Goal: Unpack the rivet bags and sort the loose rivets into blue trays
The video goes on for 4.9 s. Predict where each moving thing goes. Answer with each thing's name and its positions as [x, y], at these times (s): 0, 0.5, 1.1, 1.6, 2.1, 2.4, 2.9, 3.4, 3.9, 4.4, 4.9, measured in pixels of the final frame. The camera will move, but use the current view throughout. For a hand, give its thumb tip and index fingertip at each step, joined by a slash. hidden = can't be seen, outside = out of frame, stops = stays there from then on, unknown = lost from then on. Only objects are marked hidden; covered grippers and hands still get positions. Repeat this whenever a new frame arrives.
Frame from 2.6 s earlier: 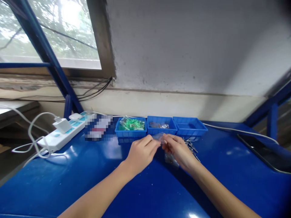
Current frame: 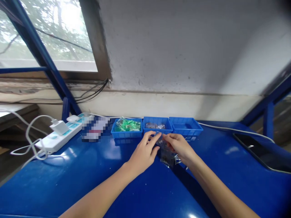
small clear rivet bag: [160, 139] [159, 128] hidden hidden hidden hidden hidden hidden hidden hidden hidden
small clear rivet bag: hidden hidden [158, 137] [153, 132] [173, 126] [183, 111] hidden hidden hidden hidden hidden
small clear rivet bag: hidden hidden hidden hidden hidden hidden [156, 143] [153, 134] [173, 129] hidden hidden
left hand: [157, 147]/[161, 135] [162, 152]/[162, 154] [155, 142]/[158, 142] [150, 135]/[152, 137] [163, 152]/[162, 145] [161, 157]/[160, 155] [152, 143]/[156, 143] [150, 135]/[151, 137] [160, 149]/[159, 143] [153, 147]/[155, 147] [153, 137]/[154, 144]
right hand: [162, 133]/[168, 141] [164, 129]/[164, 132] [160, 135]/[162, 140] [157, 140]/[155, 139] [180, 123]/[181, 131] [182, 119]/[184, 119] [156, 138]/[161, 145] [156, 143]/[153, 142] [180, 124]/[183, 131] [159, 135]/[162, 142] [159, 140]/[156, 141]

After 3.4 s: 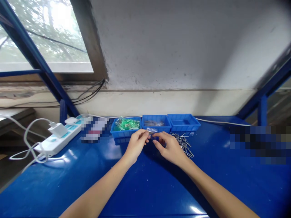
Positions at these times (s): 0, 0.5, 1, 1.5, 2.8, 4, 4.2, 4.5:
small clear rivet bag: [152, 131] [172, 125] hidden hidden hidden hidden hidden hidden
small clear rivet bag: hidden hidden hidden hidden hidden [161, 129] [201, 113] [156, 123]
left hand: [150, 132]/[150, 135] [160, 146]/[158, 140] [153, 144]/[155, 144] [152, 134]/[154, 141] [161, 153]/[158, 152] [157, 143]/[158, 138] [168, 158]/[169, 144] [165, 159]/[165, 152]
right hand: [155, 140]/[152, 139] [178, 121]/[181, 127] [159, 132]/[161, 139] [158, 137]/[156, 138] [161, 135]/[160, 134] [167, 128]/[169, 132] [205, 112]/[207, 115] [166, 127]/[164, 126]

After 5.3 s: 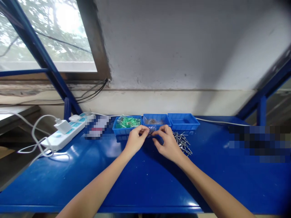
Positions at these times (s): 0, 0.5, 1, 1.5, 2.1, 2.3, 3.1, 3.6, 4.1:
small clear rivet bag: [151, 130] [180, 117] hidden hidden hidden hidden hidden hidden hidden
small clear rivet bag: hidden hidden hidden hidden [153, 135] [155, 133] [159, 133] [209, 103] hidden
left hand: [150, 131]/[151, 133] [163, 148]/[163, 137] [156, 148]/[153, 137] [154, 146]/[155, 139] [153, 133]/[155, 136] [152, 135]/[156, 135] [152, 135]/[157, 135] [156, 150]/[167, 148] [149, 141]/[152, 143]
right hand: [155, 138]/[153, 137] [185, 115]/[187, 121] [161, 131]/[160, 131] [159, 145]/[159, 145] [156, 137]/[154, 138] [156, 133]/[156, 139] [159, 131]/[160, 138] [196, 108]/[195, 107] [156, 143]/[155, 142]

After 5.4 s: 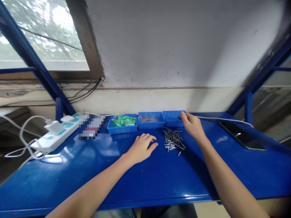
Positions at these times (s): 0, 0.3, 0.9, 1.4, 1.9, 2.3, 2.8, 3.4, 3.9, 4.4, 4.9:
pile of loose metal rivets: [173, 140] [171, 141] [156, 145] [150, 141] [147, 140] stops
metal rivet: hidden hidden hidden hidden hidden hidden hidden hidden [145, 139] [173, 117] hidden
left hand: [156, 143]/[156, 141] [158, 146]/[157, 142] [147, 138]/[151, 133] [141, 137]/[143, 139] [142, 134]/[141, 140] [142, 135]/[144, 139] [136, 136]/[137, 138] [137, 137]/[139, 140] [140, 136]/[144, 136] [143, 142]/[144, 143] [142, 135]/[142, 142]
right hand: [180, 114]/[179, 118] [171, 130]/[168, 128] [153, 141]/[152, 139] [147, 138]/[146, 138] [149, 137]/[147, 138] [152, 135]/[151, 136] [155, 133]/[154, 129] [149, 141]/[146, 135] [149, 141]/[148, 139] [175, 117]/[177, 113] [150, 141]/[149, 140]

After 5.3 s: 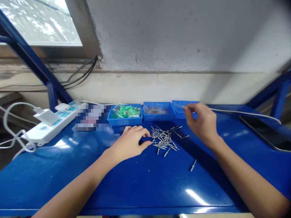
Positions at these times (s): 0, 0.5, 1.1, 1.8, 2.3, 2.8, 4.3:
metal rivet: hidden [149, 133] [156, 134] hidden hidden hidden hidden
metal rivet: hidden hidden hidden [150, 140] [155, 134] [184, 104] hidden
left hand: [151, 141]/[150, 139] [144, 130]/[144, 135] [150, 133]/[151, 134] [146, 137]/[145, 139] [151, 134]/[152, 136] [151, 138]/[150, 137] [148, 135]/[149, 135]
right hand: [184, 113]/[185, 110] [155, 140]/[154, 133] [160, 135]/[159, 135] [167, 126]/[167, 119] [159, 135]/[159, 136] [186, 110]/[189, 107] [190, 110]/[192, 111]

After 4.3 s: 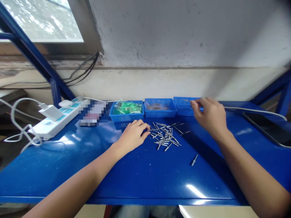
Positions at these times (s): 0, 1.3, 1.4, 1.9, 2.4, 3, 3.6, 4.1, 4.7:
metal rivet: hidden hidden hidden hidden hidden [155, 130] [156, 127] [187, 101] hidden
left hand: [149, 131]/[150, 130] [146, 131]/[151, 128] [143, 131]/[148, 131] [149, 129]/[151, 129] [151, 129]/[154, 132] [149, 130]/[150, 133] [151, 128]/[151, 129] [155, 138]/[152, 137] [151, 128]/[150, 135]
right hand: [192, 106]/[194, 107] [191, 106]/[194, 102] [186, 109]/[189, 104] [159, 134]/[157, 133] [159, 134]/[158, 132] [175, 117]/[176, 112] [160, 129]/[160, 129] [192, 106]/[190, 107] [159, 132]/[159, 132]

